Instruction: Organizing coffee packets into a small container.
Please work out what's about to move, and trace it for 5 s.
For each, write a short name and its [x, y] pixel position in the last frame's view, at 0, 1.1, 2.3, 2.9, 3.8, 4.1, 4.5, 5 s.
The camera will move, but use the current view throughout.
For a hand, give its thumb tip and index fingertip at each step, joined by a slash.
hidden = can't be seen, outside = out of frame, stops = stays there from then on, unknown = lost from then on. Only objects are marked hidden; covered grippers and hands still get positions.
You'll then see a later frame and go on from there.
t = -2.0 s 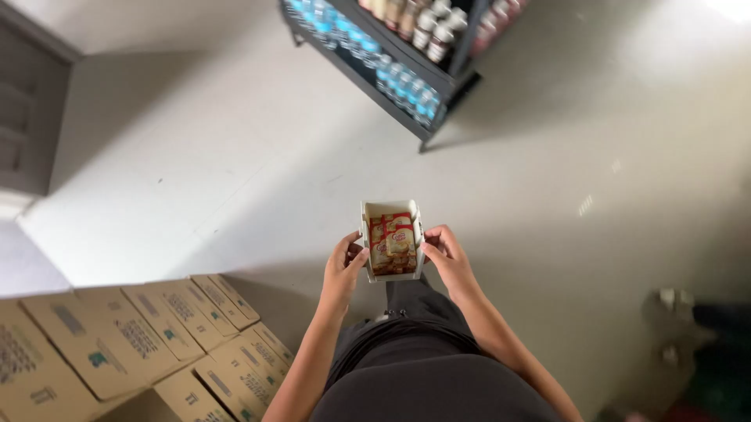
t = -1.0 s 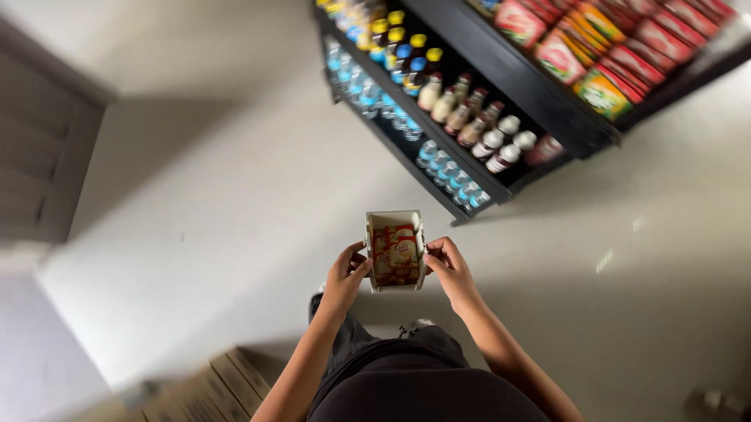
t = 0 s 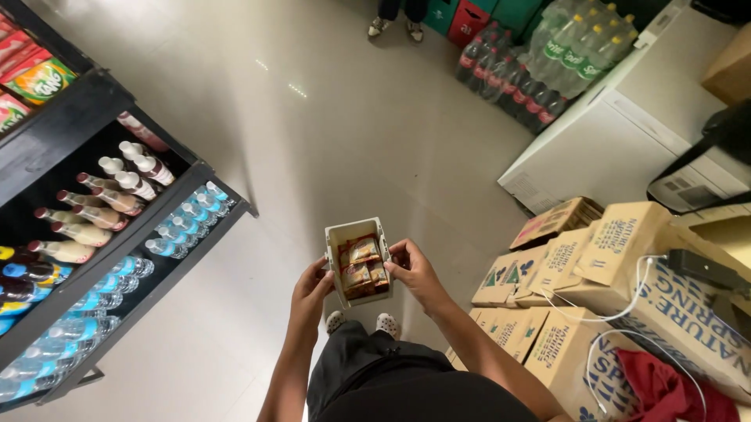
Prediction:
white bin of creamer sachets: [359, 263] [311, 360] outside outside outside outside outside outside
left hand: [330, 272]/[328, 258] [281, 362]/[285, 338] outside outside outside outside outside outside
right hand: [386, 263]/[390, 255] [340, 372]/[343, 362] outside outside outside outside outside outside

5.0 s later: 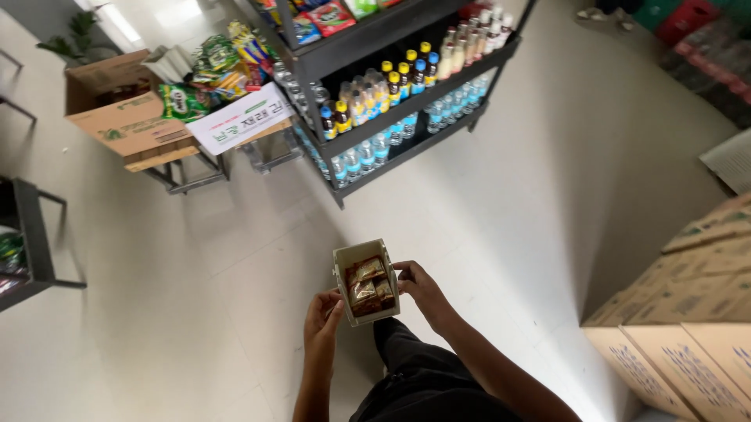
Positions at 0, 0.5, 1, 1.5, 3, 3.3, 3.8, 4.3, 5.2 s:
white bin of creamer sachets: [366, 282] [284, 240] [191, 246] [99, 250] outside outside outside outside outside
left hand: [339, 301]/[339, 300] [257, 261]/[262, 259] [160, 269]/[168, 268] [63, 271]/[73, 269] outside outside outside outside outside
right hand: [399, 282]/[391, 271] [315, 228]/[305, 224] [221, 228]/[215, 226] [137, 237]/[134, 235] outside outside outside outside outside

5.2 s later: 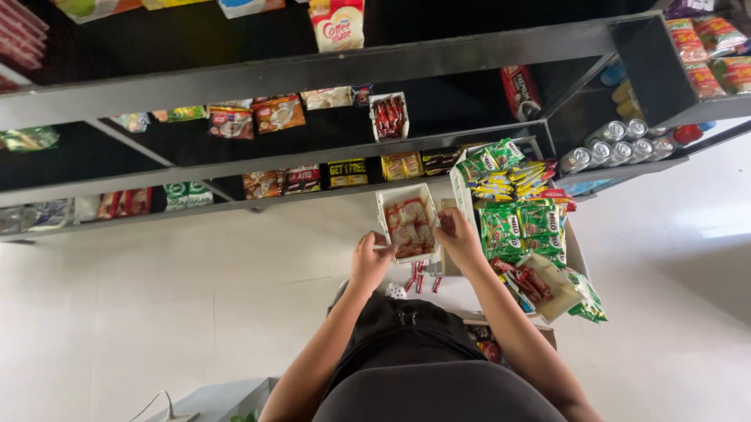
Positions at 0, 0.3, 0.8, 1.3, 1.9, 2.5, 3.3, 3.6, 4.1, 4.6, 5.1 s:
white bin of creamer sachets: [408, 223] [419, 167] [433, 112] [431, 86] [419, 100] [408, 107] [410, 105] [405, 104] [404, 102] [405, 103] [416, 93]
left hand: [397, 245]/[385, 247] [405, 208]/[392, 207] [421, 169]/[410, 169] [421, 143]/[413, 146] [383, 144]/[379, 141] [400, 145]/[396, 129] [405, 141]/[402, 125] [399, 141]/[397, 119] [392, 139]/[394, 120] [397, 140]/[396, 122] [398, 153]/[398, 152]
right hand: [434, 230]/[440, 218] [442, 206]/[446, 193] [430, 183]/[423, 169] [430, 157]/[424, 143] [424, 140]/[416, 130] [412, 134]/[409, 133] [404, 122]/[404, 111] [400, 128]/[400, 122] [400, 126]/[396, 121] [400, 126]/[399, 121] [400, 152]/[401, 134]

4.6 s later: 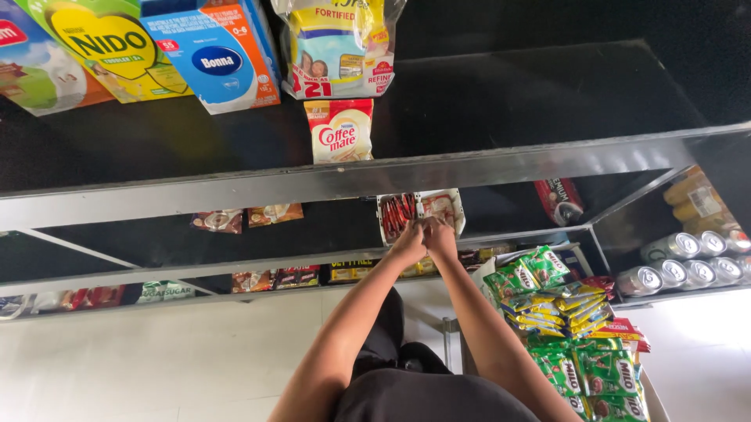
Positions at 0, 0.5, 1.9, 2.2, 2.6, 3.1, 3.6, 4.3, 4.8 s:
left hand: [421, 243]/[421, 220] [423, 264]/[423, 260] [368, 360]/[373, 360] [351, 366]/[355, 365] [353, 377]/[356, 375] [365, 392]/[366, 386] [380, 345]/[383, 341] [390, 359]/[389, 346] [398, 357]/[399, 343]
right hand: [426, 227]/[424, 220] [427, 264]/[429, 239] outside outside outside outside [448, 380]/[448, 381] [436, 389]/[440, 385] [410, 385]/[415, 378]

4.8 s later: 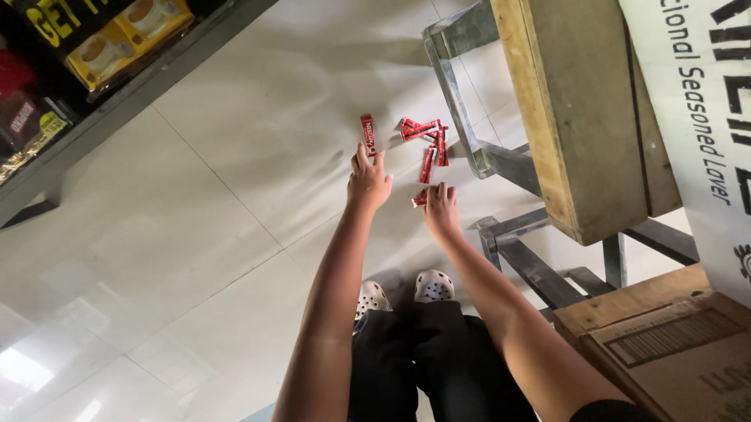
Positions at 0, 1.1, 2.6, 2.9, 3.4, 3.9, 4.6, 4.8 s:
bunch of red coffee sticks: [427, 150] [416, 125] hidden hidden outside outside outside outside
single red coffee stick: [367, 134] [348, 202] hidden hidden hidden hidden hidden hidden
left hand: [390, 177]/[379, 150] [349, 211]/[337, 194] unknown
right hand: [428, 203]/[433, 189] [411, 136]/[411, 128] unknown

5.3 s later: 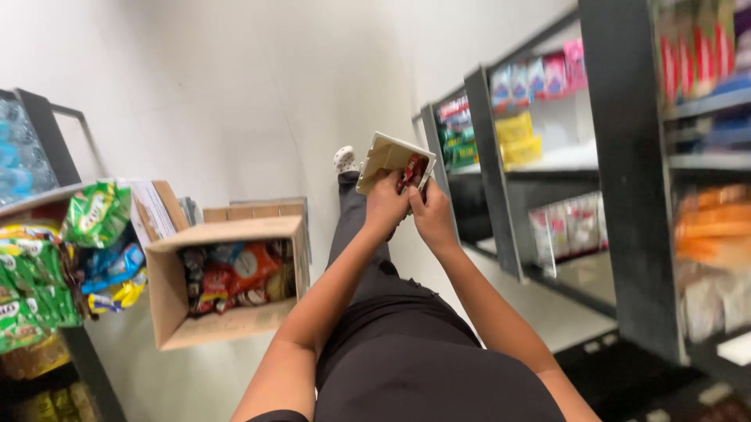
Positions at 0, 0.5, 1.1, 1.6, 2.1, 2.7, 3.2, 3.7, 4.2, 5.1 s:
white bin of red coffee sticks: [397, 166] outside outside outside outside outside hidden hidden hidden hidden
left hand: [412, 184]/[407, 176] outside outside outside outside outside unknown
right hand: [410, 186]/[413, 184] outside outside outside outside outside unknown

